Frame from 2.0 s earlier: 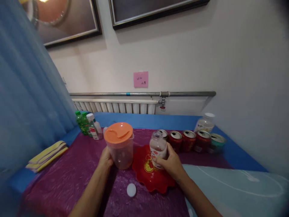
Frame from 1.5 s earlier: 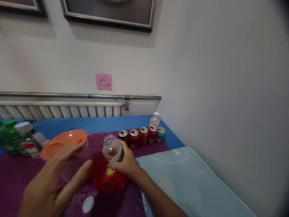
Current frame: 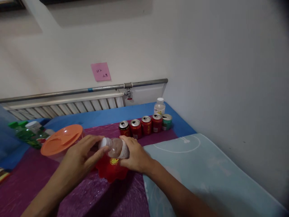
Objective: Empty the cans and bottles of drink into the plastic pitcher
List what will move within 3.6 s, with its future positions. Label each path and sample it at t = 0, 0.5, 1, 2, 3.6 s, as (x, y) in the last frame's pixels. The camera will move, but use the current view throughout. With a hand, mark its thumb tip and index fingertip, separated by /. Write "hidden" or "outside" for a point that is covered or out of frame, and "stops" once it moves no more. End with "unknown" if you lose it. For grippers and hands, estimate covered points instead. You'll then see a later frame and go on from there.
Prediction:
clear bottle with pink and white label: (116, 148) (119, 140) (126, 98) (148, 110) (123, 119)
white bottle cap: (105, 144) (108, 130) (120, 81) (148, 103) (122, 112)
clear bottle with green and red label: (40, 134) hidden hidden hidden (75, 140)
white bottle cap: (33, 126) hidden hidden hidden outside
left hand: (110, 146)/(107, 143) (113, 131)/(107, 127) (131, 80)/(119, 83) (153, 106)/(149, 98) (22, 154)/(5, 133)
right hand: (118, 161)/(117, 139) (115, 159)/(123, 127) (134, 148)/(130, 134) (132, 150)/(130, 142) (106, 160)/(98, 134)

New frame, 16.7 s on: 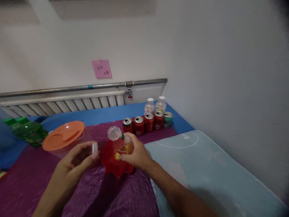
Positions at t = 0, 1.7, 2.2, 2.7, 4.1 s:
clear bottle with green and red label: (121, 142) hidden hidden (143, 108) (133, 107)
white bottle cap: (95, 149) hidden hidden (141, 99) (134, 99)
right hand: (119, 156)/(123, 133) (122, 165)/(126, 145) (119, 160)/(116, 150) (126, 157)/(121, 147) (122, 145)/(122, 132)

